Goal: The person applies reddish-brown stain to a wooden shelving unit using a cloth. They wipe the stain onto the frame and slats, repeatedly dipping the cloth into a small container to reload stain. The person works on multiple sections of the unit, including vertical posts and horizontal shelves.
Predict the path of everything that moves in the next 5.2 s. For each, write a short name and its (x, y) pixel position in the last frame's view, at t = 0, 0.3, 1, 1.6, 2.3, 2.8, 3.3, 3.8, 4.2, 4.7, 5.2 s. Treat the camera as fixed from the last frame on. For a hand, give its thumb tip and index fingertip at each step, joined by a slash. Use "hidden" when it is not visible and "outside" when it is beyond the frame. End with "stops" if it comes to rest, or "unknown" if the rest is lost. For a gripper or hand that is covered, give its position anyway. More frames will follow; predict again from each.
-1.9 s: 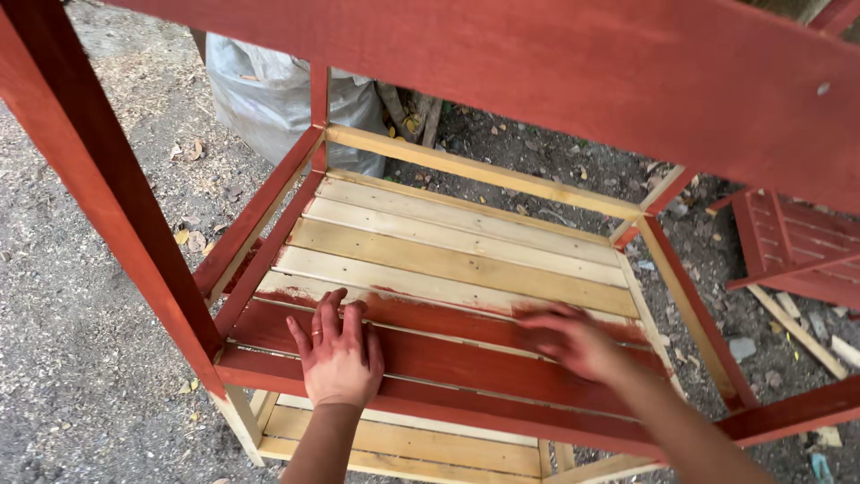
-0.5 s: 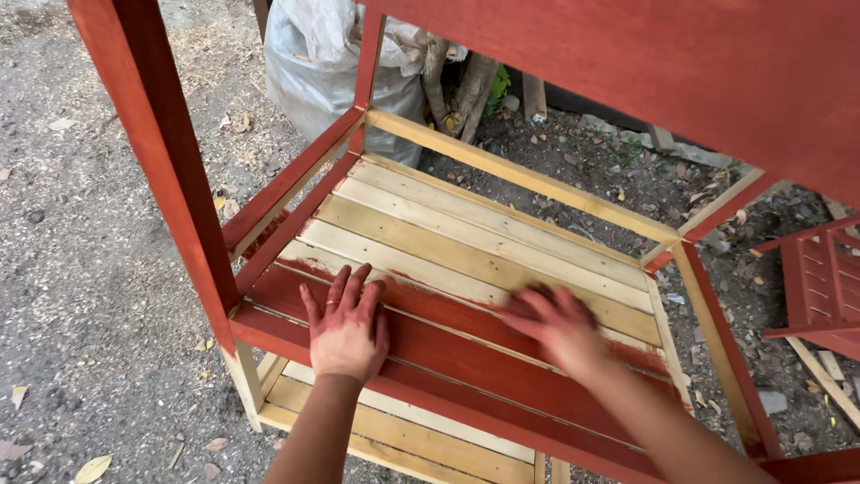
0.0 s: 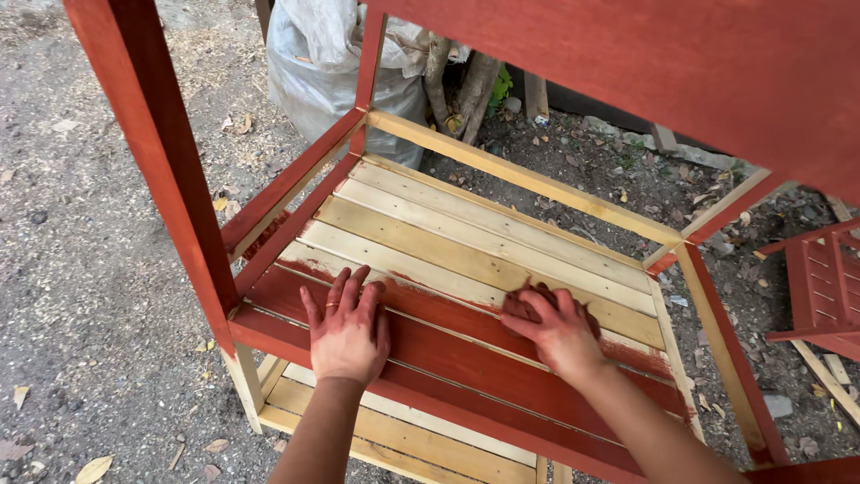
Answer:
stain-soaked reddish-brown cloth: (543, 307) (518, 299) (481, 290) (560, 339) (512, 311) (458, 294) (483, 318) (394, 258) (453, 273) (463, 281) (413, 255)
left hand: (379, 314)/(379, 289) (378, 312)/(378, 287) (371, 309)/(375, 285) (373, 311)/(376, 285) (371, 314)/(375, 286) (374, 314)/(375, 284) (370, 312)/(356, 268) (373, 312)/(356, 269) (379, 314)/(363, 270) stops
right hand: (544, 336)/(503, 318) (518, 322)/(479, 308) (462, 287)/(477, 245) (548, 359)/(547, 319) (503, 332)/(497, 299) (438, 308)/(437, 279) (467, 337)/(465, 303) (389, 280)/(379, 259) (457, 304)/(425, 283) (468, 301)/(440, 288) (410, 282)/(395, 264)

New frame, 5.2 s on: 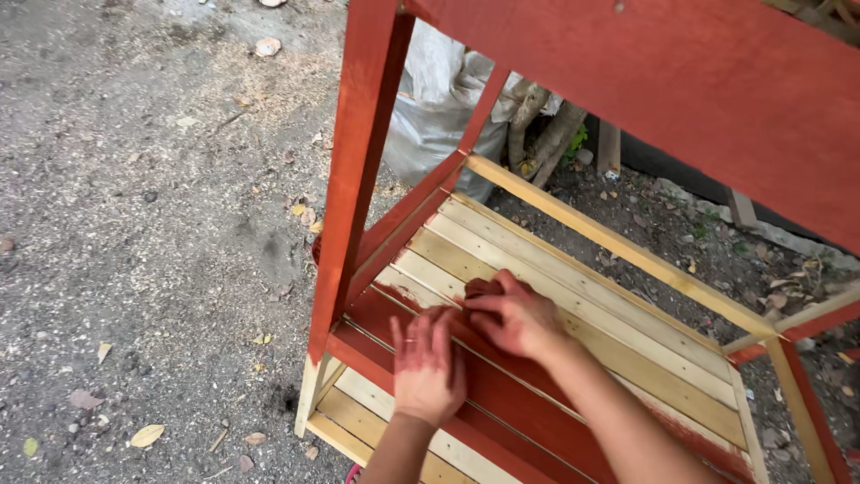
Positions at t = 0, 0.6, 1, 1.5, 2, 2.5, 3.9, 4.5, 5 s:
stain-soaked reddish-brown cloth: (489, 298) (522, 337) (446, 298) (492, 347) (452, 324) (398, 268) (399, 262) (496, 299) (422, 244)
left hand: (452, 353)/(446, 306) (416, 335)/(419, 295) (412, 330)/(402, 282) (409, 329)/(397, 312) (406, 327)/(394, 312) (404, 326)/(393, 311) (411, 328)/(401, 308) (410, 329)/(401, 305) (413, 339)/(402, 311)
right hand: (483, 324)/(469, 303) (515, 356)/(508, 324) (436, 316)/(429, 282) (484, 365)/(473, 324) (447, 324)/(440, 306) (389, 277)/(385, 253) (387, 268)/(395, 245) (481, 313)/(486, 283) (396, 255)/(403, 239)

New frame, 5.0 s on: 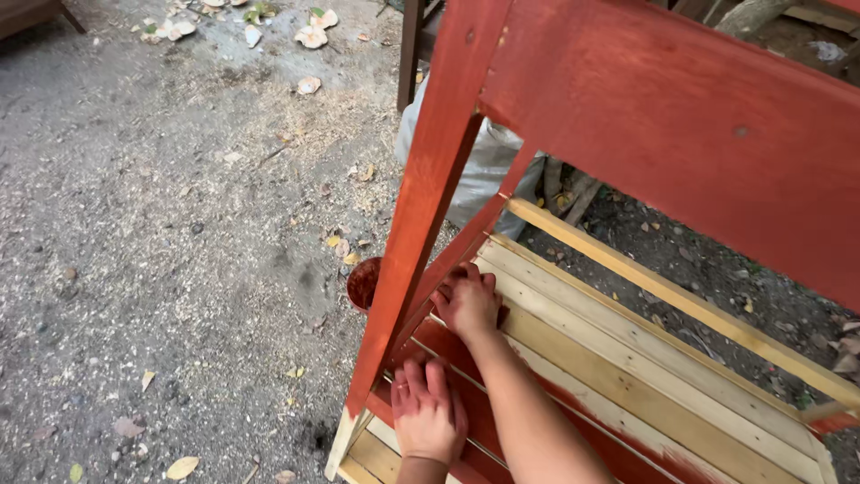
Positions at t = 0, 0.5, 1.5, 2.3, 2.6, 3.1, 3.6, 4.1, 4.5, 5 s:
stain-soaked reddish-brown cloth: (460, 288) (461, 299) (488, 346) (600, 403) (457, 319) (675, 454) (442, 317) (444, 319) (444, 315) (470, 319)
left hand: (453, 391)/(441, 361) (452, 393)/(443, 362) (452, 388)/(439, 359) (447, 390)/(432, 358) (442, 393)/(424, 357) (443, 391)/(423, 356) (438, 386)/(427, 373) (443, 383)/(438, 376) (443, 383)/(439, 374) (450, 382)/(447, 373)
right hand: (433, 299)/(440, 282) (445, 303)/(452, 277) (465, 359)/(457, 338) (572, 405)/(569, 385) (441, 320)/(439, 302) (655, 451)/(654, 428) (421, 328)/(419, 314) (418, 330)/(421, 322) (415, 334)/(423, 317) (441, 323)/(450, 315)

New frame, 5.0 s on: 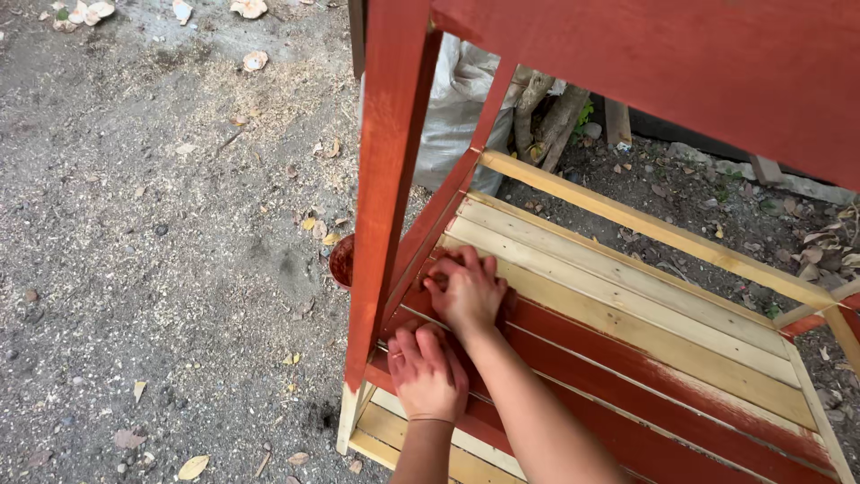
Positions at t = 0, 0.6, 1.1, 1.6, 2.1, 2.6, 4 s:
stain-soaked reddish-brown cloth: (454, 278) (448, 274) (460, 282) (443, 301) (553, 336) (445, 290) (619, 353)
left hand: (442, 342)/(437, 333) (445, 343)/(437, 330) (443, 346)/(430, 330) (438, 343)/(431, 337) (437, 345)/(425, 327) (439, 354)/(420, 329) (605, 431)/(592, 401)
right hand: (426, 286)/(434, 277) (423, 291)/(426, 276) (418, 287)/(422, 276) (424, 317)/(423, 303) (537, 337)/(534, 318) (434, 290)/(428, 258) (587, 346)/(598, 318)

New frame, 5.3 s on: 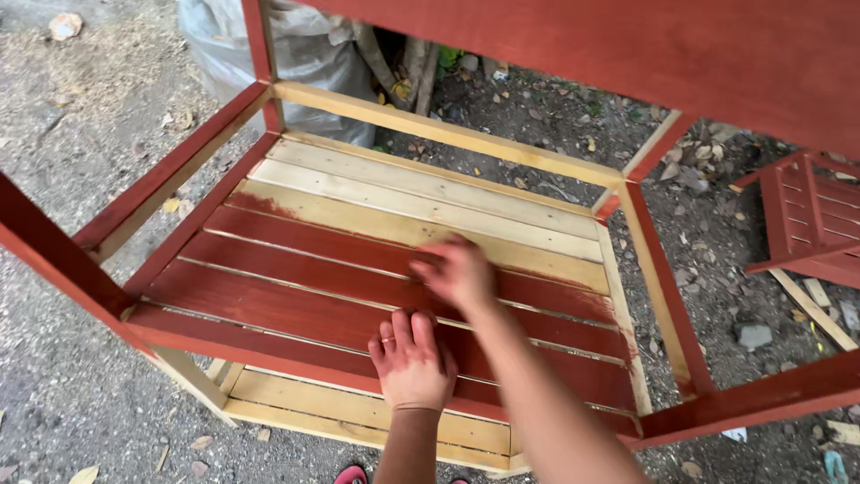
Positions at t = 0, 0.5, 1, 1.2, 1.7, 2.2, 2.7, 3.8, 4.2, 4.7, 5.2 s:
stain-soaked reddish-brown cloth: (446, 269) (558, 288) (536, 290) (605, 300) (589, 297) (593, 317) (595, 324) (582, 300) (403, 257) (579, 281) (380, 261)
left hand: (437, 343)/(423, 319) (439, 345)/(422, 321) (429, 347)/(411, 322) (431, 349)/(415, 324) (431, 347)/(410, 318) (426, 349)/(413, 324) (426, 351)/(412, 326) (421, 357)/(406, 326) (424, 352)/(410, 328) (337, 327)/(293, 306) (218, 316)/(198, 297)
right hand: (414, 257)/(415, 241) (539, 278)/(541, 266) (552, 266)/(543, 263) (608, 286)/(614, 278) (566, 297)/(570, 291) (571, 304)/(575, 292) (575, 310)/(587, 292) (579, 287)/(592, 273) (399, 251)/(393, 249) (568, 279)/(575, 264) (364, 225)/(383, 233)

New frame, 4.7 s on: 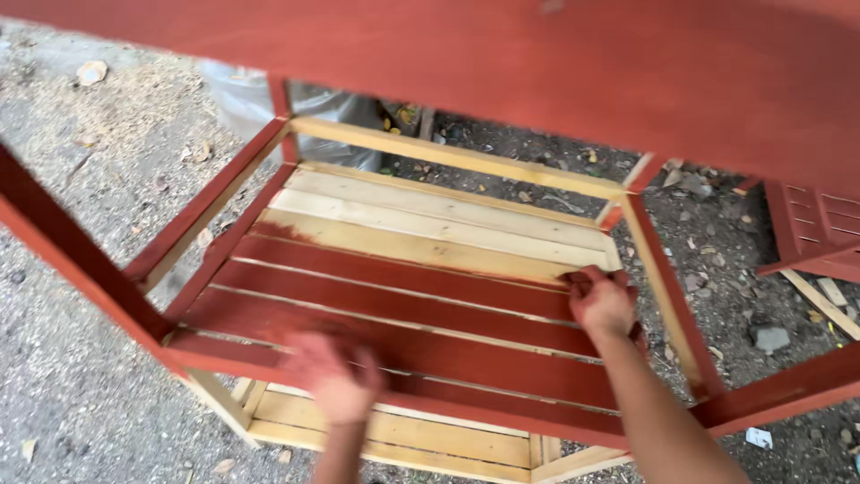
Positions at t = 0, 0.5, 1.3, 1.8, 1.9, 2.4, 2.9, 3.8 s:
stain-soaked reddish-brown cloth: (589, 290) (397, 279) (553, 287) (365, 259) (304, 252) (319, 257) (299, 233) (295, 228)
left hand: (360, 344)/(318, 325) (248, 337)/(230, 320) (310, 323)/(291, 309) (305, 312)/(283, 298) (295, 308)/(269, 299) (274, 312)/(259, 307) (305, 309)/(287, 273) (297, 305)/(274, 271)
right hand: (578, 289)/(584, 274) (380, 246)/(398, 252) (572, 268)/(549, 258) (352, 266)/(351, 242) (290, 262)/(282, 235) (308, 268)/(292, 253) (282, 236)/(272, 221) (268, 232)/(268, 224)

